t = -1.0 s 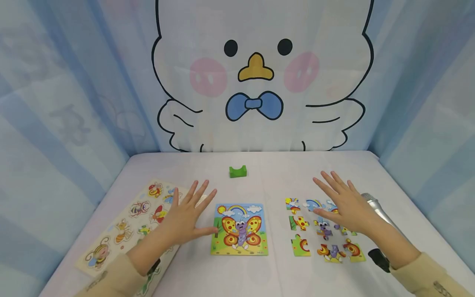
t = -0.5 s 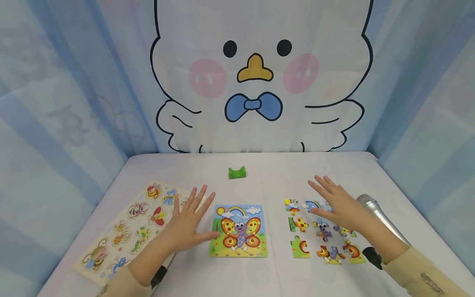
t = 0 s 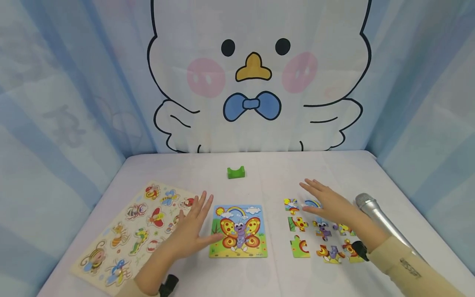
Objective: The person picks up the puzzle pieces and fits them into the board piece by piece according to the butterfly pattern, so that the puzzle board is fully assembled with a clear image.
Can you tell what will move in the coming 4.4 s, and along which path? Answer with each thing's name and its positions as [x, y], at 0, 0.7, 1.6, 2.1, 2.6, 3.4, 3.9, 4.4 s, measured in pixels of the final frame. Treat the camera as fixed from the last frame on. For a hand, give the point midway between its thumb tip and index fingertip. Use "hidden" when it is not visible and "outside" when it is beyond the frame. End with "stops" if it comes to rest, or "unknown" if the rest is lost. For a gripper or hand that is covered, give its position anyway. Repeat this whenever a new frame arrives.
sun corner puzzle piece: [292, 205] [292, 205] [290, 205] [290, 205] [279, 202] [241, 210] [228, 210] [226, 210]
left hand: [221, 213] [221, 218] [224, 234] [225, 233] unknown
right hand: [302, 195] [296, 200] [294, 205] [294, 205] [283, 202] [245, 210] [233, 211] [230, 211]

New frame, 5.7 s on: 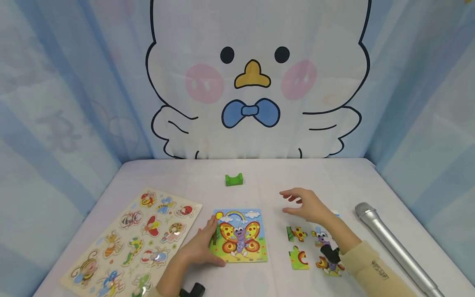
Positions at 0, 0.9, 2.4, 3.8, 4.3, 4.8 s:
rainbow puzzle piece: [310, 214] [310, 214] [290, 211] [236, 218] stops
right hand: [282, 201] [312, 207] [292, 211] [239, 220] stops

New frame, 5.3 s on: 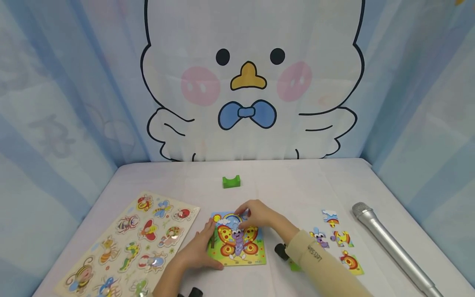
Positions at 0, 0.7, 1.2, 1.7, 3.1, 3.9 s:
cloud corner puzzle piece: [330, 218] [330, 218] [330, 218] [330, 218] [328, 216] [278, 218]
right hand: [238, 220] [264, 213] [294, 211] [314, 214] [327, 216] [277, 218]

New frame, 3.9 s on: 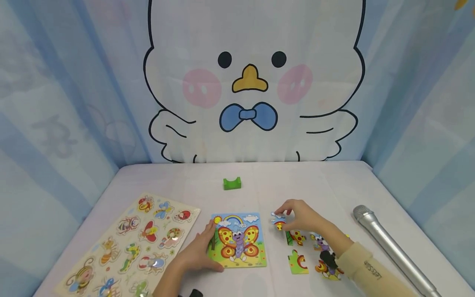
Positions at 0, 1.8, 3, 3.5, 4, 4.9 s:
cloud corner puzzle piece: [279, 220] [251, 221] stops
right hand: [278, 220] [250, 224] [276, 221] [290, 230] [295, 236] [293, 237]

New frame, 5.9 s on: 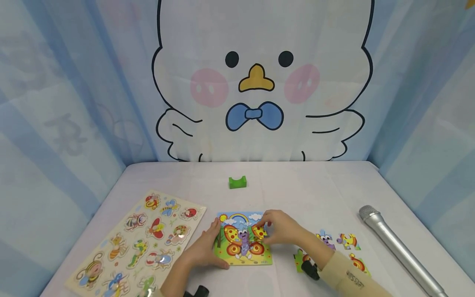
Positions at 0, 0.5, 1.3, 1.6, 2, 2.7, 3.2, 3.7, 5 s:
yellow wing and tree puzzle piece: [258, 233] [239, 235] [228, 235] stops
right hand: [260, 234] [242, 236] [231, 236] [231, 236] [231, 236] [231, 237] [231, 238] [231, 235] [291, 225]

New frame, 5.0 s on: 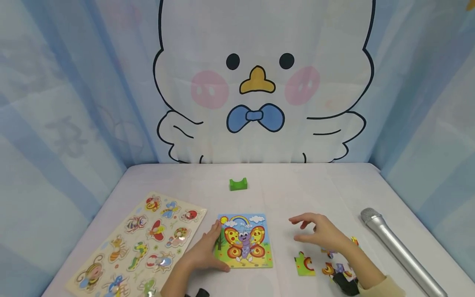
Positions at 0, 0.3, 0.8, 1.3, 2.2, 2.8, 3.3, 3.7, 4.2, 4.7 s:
purple butterfly face puzzle piece: [327, 244] [327, 244] [327, 244] [328, 244] [307, 238] [275, 236] [256, 236] [247, 236] stops
right hand: [292, 227] [309, 230] [324, 240] [327, 244] [307, 236] [277, 234] [258, 234] [249, 235] [245, 238] [244, 239]

